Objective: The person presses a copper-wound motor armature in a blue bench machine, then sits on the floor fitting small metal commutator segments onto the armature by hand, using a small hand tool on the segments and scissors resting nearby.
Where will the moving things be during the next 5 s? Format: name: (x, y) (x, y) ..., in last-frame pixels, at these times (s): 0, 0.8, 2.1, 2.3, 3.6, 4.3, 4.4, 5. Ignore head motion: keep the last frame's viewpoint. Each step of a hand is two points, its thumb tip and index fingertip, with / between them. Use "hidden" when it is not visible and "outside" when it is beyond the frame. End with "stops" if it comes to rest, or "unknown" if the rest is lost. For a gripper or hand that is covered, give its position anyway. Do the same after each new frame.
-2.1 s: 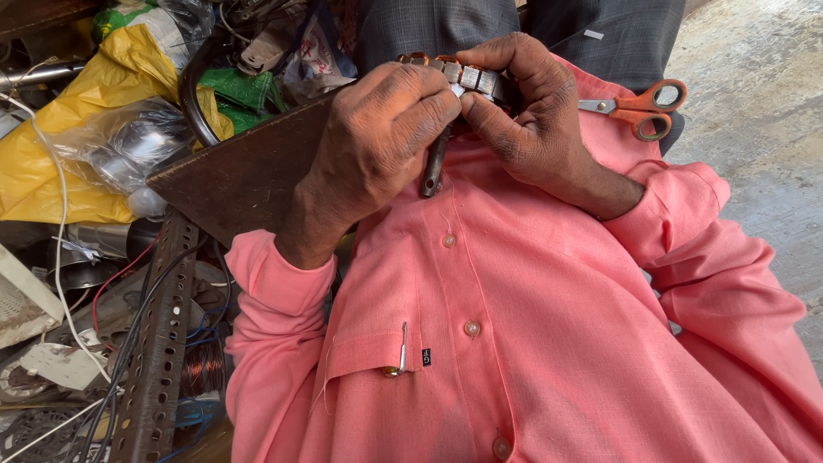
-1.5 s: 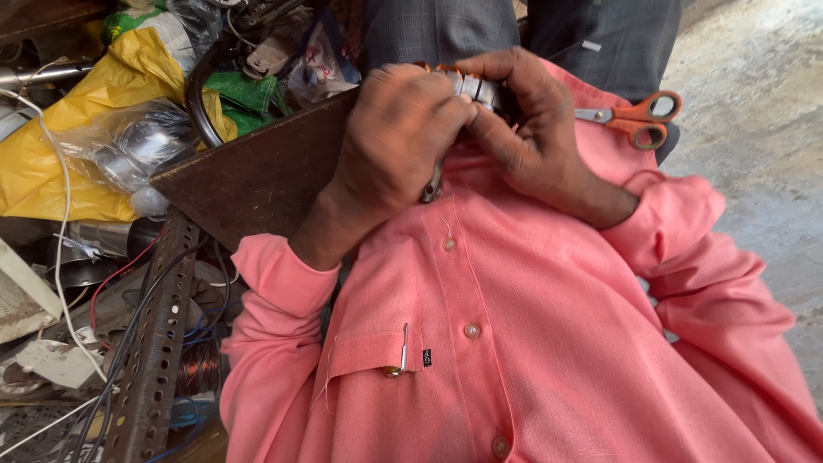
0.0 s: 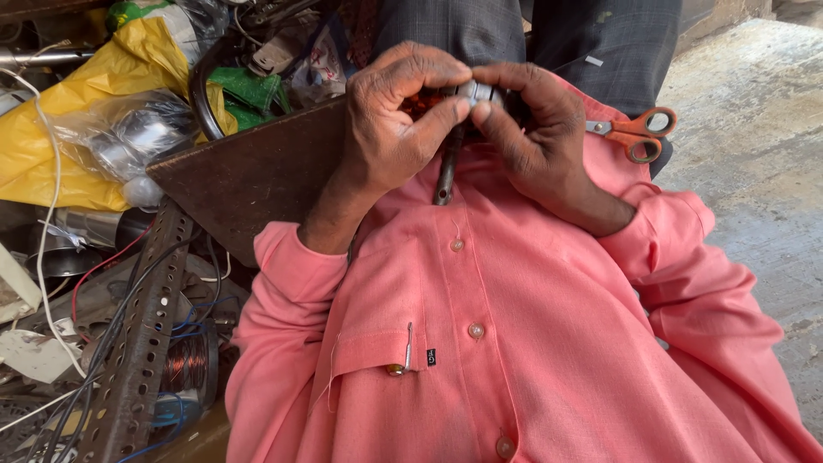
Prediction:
copper-wound motor armature: (463, 103) (461, 147) (463, 105) (465, 89) (475, 92) (480, 92) (482, 85) (492, 96)
left hand: (464, 98)/(462, 77) (474, 221)/(470, 211) (461, 101)/(460, 77) (445, 93)/(454, 71) (452, 99)/(454, 75) (479, 95)/(466, 68) (486, 86)/(479, 53) (473, 98)/(482, 96)
right hand: (476, 110)/(476, 81) (471, 229)/(486, 173) (482, 119)/(479, 77) (483, 112)/(480, 59) (475, 109)/(476, 73) (490, 111)/(499, 67) (499, 103)/(505, 71) (507, 114)/(508, 83)

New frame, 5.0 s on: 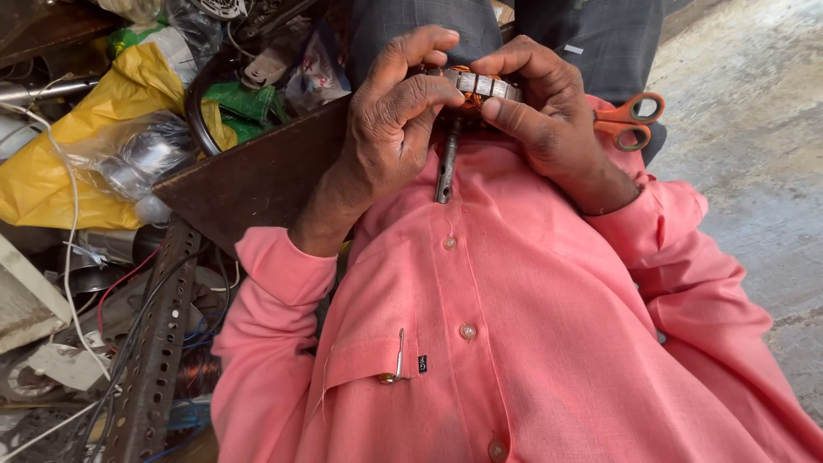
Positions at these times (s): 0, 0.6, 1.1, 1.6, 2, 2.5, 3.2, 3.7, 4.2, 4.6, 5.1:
copper-wound motor armature: (465, 93) (467, 94) (456, 50) (452, 111) (435, 72) (439, 87) (439, 87) (454, 82) (446, 70) (447, 61) (438, 69)
orange-handled scissors: (617, 121) (617, 121) (617, 121) (617, 121) (617, 121) (617, 121) (606, 113) (593, 134) hidden hidden hidden
small yellow tester screwdriver: (388, 376) (388, 376) (388, 376) (388, 376) (388, 376) (388, 376) (388, 376) (388, 376) (388, 376) (388, 376) (393, 332)
left hand: (448, 95)/(454, 94) (455, 102)/(462, 96) (438, 88)/(382, 4) outside/(500, 22) outside outside outside (452, 90)/(444, 60) (447, 108)/(440, 66) (377, 205)/(415, 127) (362, 335)/(397, 328)
right hand: (483, 109)/(482, 77) (482, 108)/(487, 80) (505, 48)/(504, 10) (456, 131)/(457, 82) (441, 77)/(442, 25) (452, 74)/(478, 20) (597, 127)/(608, 80) (608, 133)/(601, 104) (452, 73)/(441, 13) (451, 59)/(444, 4) (444, 65)/(435, 7)

